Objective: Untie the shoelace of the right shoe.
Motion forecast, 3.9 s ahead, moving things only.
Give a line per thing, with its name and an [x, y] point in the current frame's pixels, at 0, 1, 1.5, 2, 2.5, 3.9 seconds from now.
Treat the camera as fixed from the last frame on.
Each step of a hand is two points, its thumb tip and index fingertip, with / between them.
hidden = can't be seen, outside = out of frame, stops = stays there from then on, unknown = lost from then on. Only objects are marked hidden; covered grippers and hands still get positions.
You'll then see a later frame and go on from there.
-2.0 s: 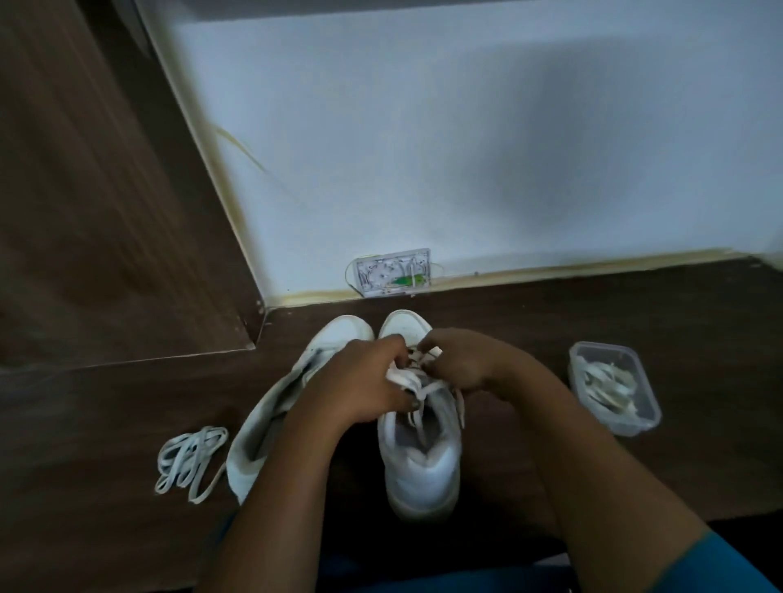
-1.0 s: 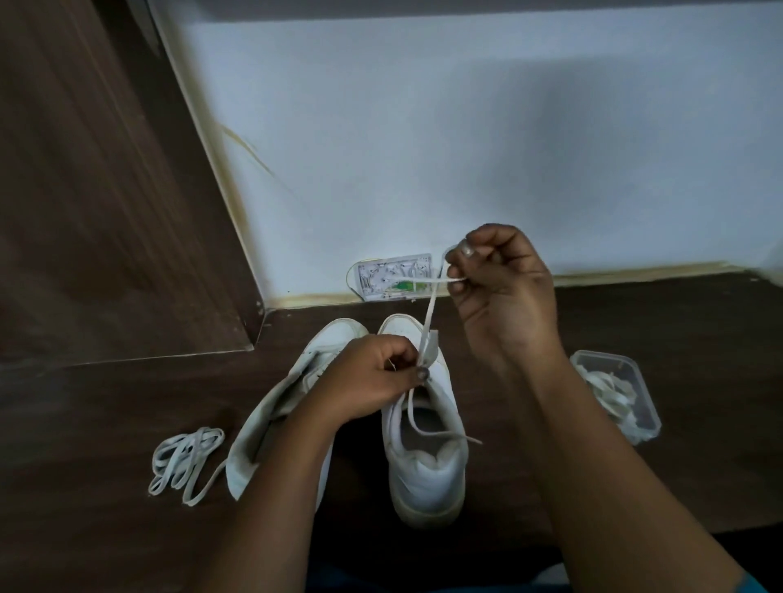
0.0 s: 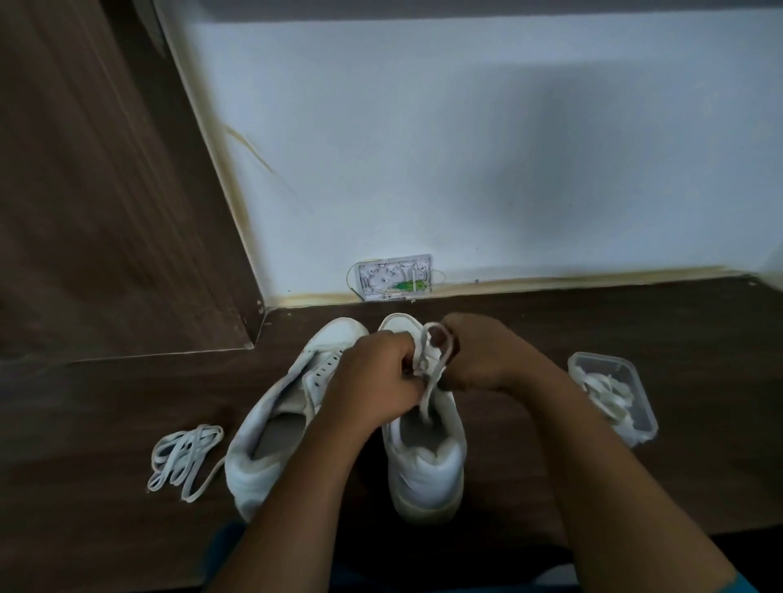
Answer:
white shoelace: [431, 361] [422, 366] [411, 358] [420, 370] [415, 369] [425, 379]
left hand: [422, 373]/[410, 367] [414, 371]/[415, 379] [331, 315]/[337, 332] [409, 377]/[410, 361] [412, 371]/[404, 381] [413, 352]/[409, 365]
right hand: [439, 381]/[436, 356] [442, 370]/[441, 369] [469, 286]/[477, 285] [426, 368]/[422, 362] [431, 351]/[413, 352] [432, 367]/[422, 367]

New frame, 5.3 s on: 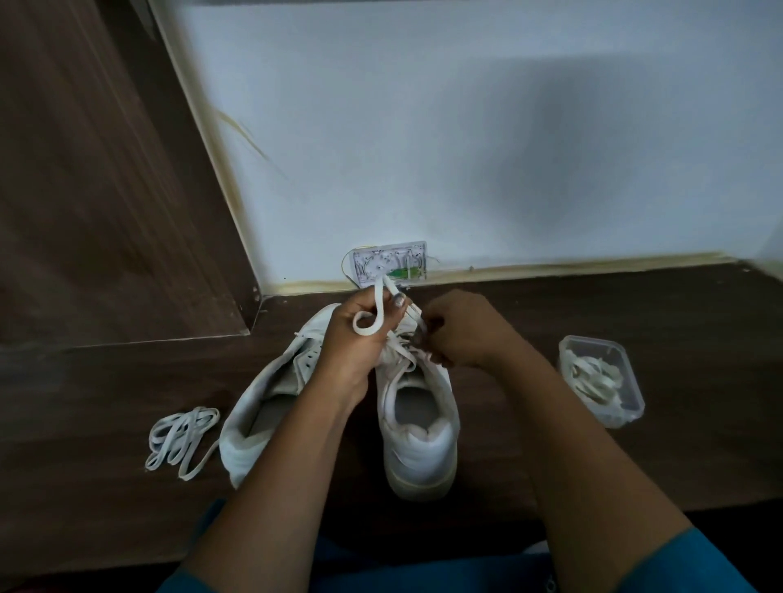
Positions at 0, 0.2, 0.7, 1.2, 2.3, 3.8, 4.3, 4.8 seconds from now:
white shoelace: [394, 326] [393, 320] [407, 369] [409, 359] [407, 340] [391, 326] [399, 334] [412, 345]
left hand: [403, 301]/[401, 305] [401, 328]/[408, 311] [381, 363]/[386, 360] [409, 346]/[412, 354] [403, 344]/[407, 329] [386, 309]/[392, 302] [392, 319]/[377, 337] [421, 370]/[414, 327]
right hand: [427, 342]/[428, 349] [450, 283]/[451, 291] [413, 341]/[393, 340] [418, 334]/[399, 336] [415, 337]/[410, 337] [401, 335]/[398, 340] [419, 343]/[416, 342] [433, 351]/[428, 346]

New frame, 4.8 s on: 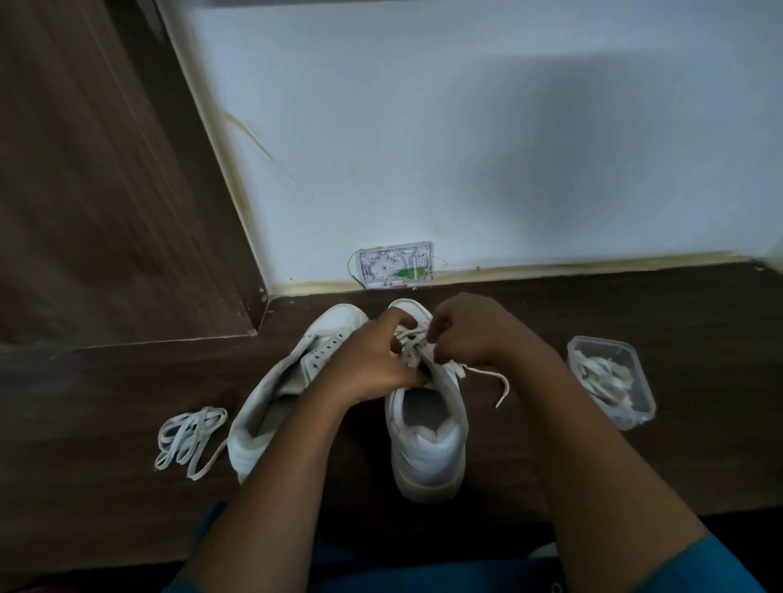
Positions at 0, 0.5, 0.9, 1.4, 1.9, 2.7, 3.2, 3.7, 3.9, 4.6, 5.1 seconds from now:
white sneaker with lace: [426, 405] [437, 406] [419, 409] [420, 409] [412, 405] stops
white shoelace: [420, 346] [418, 345] [430, 358] [418, 351] [423, 339] [400, 336] [406, 316] [383, 326] [422, 331] [401, 347] [398, 345]
left hand: [429, 371]/[421, 327] [409, 355]/[421, 334] [404, 352]/[420, 342] [412, 374]/[415, 355] [413, 353]/[417, 349] [402, 308]/[387, 313] [416, 339]/[421, 322] [369, 280]/[391, 277] [398, 289]/[399, 279] [399, 357]/[399, 340] [387, 364]/[391, 343]
right hand: [440, 352]/[435, 347] [441, 342]/[427, 349] [455, 354]/[436, 349] [433, 357]/[425, 355] [429, 320]/[417, 329] [409, 321]/[410, 332] [403, 282]/[414, 296] [384, 350]/[385, 343] [437, 298]/[432, 299] [402, 351]/[401, 347] [403, 343]/[403, 344]

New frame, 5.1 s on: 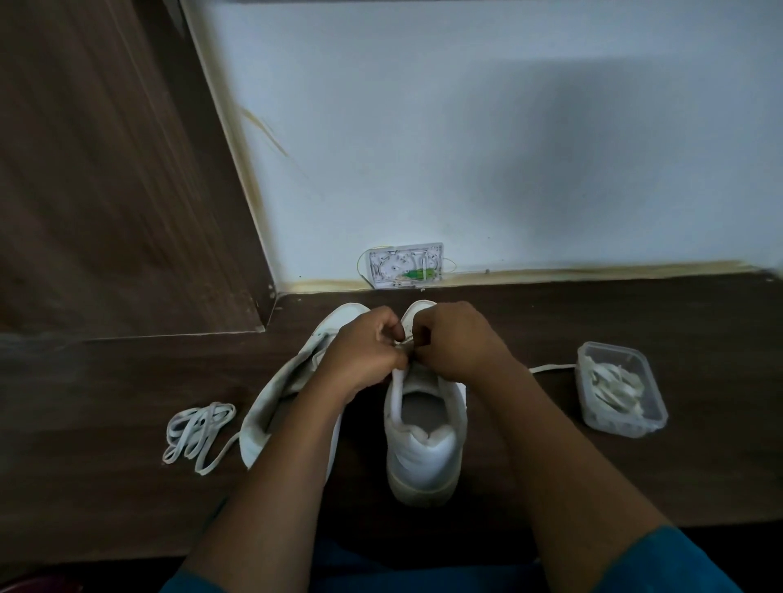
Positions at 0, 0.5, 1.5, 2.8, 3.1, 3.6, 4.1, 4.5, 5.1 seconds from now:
white shoelace: [410, 346] [407, 343] [420, 341] [417, 337] [422, 332] stops
left hand: [398, 364]/[403, 343] [400, 360]/[401, 342] [411, 361]/[427, 339] [404, 347]/[410, 338] [411, 342]/[411, 348] [415, 329]/[423, 327] [412, 355]/[413, 340] [421, 352]/[426, 353] [409, 358]/[426, 328]
right hand: [414, 344]/[415, 345] [412, 348]/[405, 339] [426, 339]/[425, 347] [417, 338]/[414, 332] [430, 306]/[438, 291] [423, 359]/[417, 348] [437, 299]/[435, 307] [429, 308]/[429, 302] [427, 359]/[423, 353]

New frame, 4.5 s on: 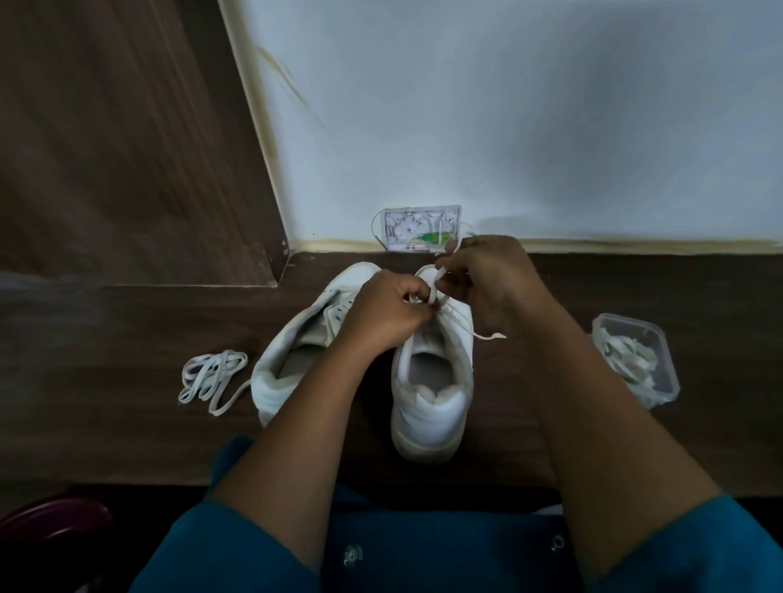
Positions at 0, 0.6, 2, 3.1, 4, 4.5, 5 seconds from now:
white shoelace: [437, 287] [438, 294] [462, 310] [465, 337] [444, 320] [435, 302] [432, 291]
left hand: [432, 311]/[438, 311] [421, 317]/[439, 288] [441, 323]/[441, 311] [431, 313]/[434, 323] [428, 287]/[427, 288] [422, 319]/[424, 312] [413, 321]/[428, 309]
right hand: [444, 268]/[444, 261] [438, 319]/[435, 313] [474, 315]/[481, 311] [449, 309]/[441, 309] [436, 296]/[446, 303] [431, 260]/[430, 273] [436, 257]/[436, 268]

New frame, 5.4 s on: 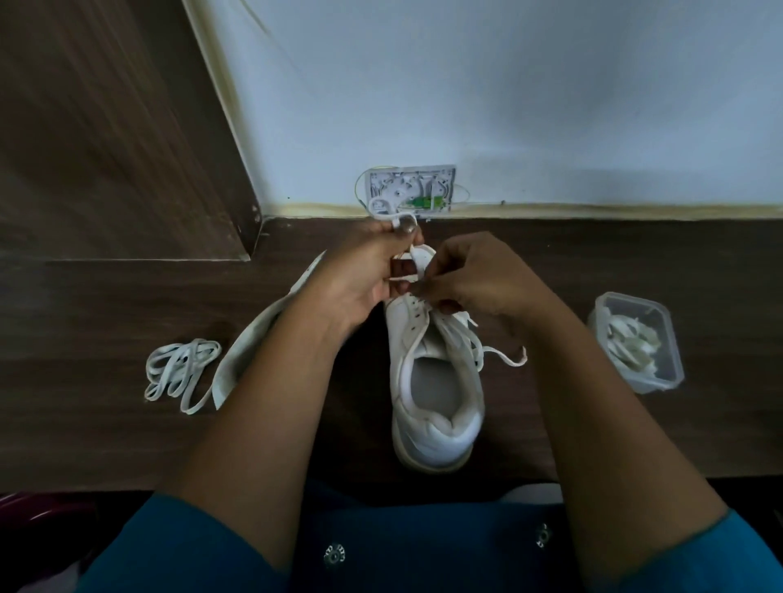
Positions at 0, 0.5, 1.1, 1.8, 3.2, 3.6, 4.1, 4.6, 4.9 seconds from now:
white shoelace: [416, 282] [418, 259] [408, 300] [427, 304] [432, 282] [432, 271] [444, 254] [428, 258] [457, 267]
left hand: [417, 231]/[421, 241] [414, 295]/[427, 266] [376, 254]/[384, 262] [415, 293]/[428, 294] [434, 264]/[445, 259] [436, 258]/[442, 245] [447, 268]/[456, 256] [433, 236]/[449, 238] [426, 276]/[442, 261]
right hand: [414, 294]/[426, 286] [431, 235]/[462, 199] [446, 296]/[430, 295] [440, 285]/[432, 283] [436, 266]/[445, 273] [446, 258]/[439, 252] [462, 217]/[469, 234] [455, 240]/[447, 248] [511, 210]/[516, 202]

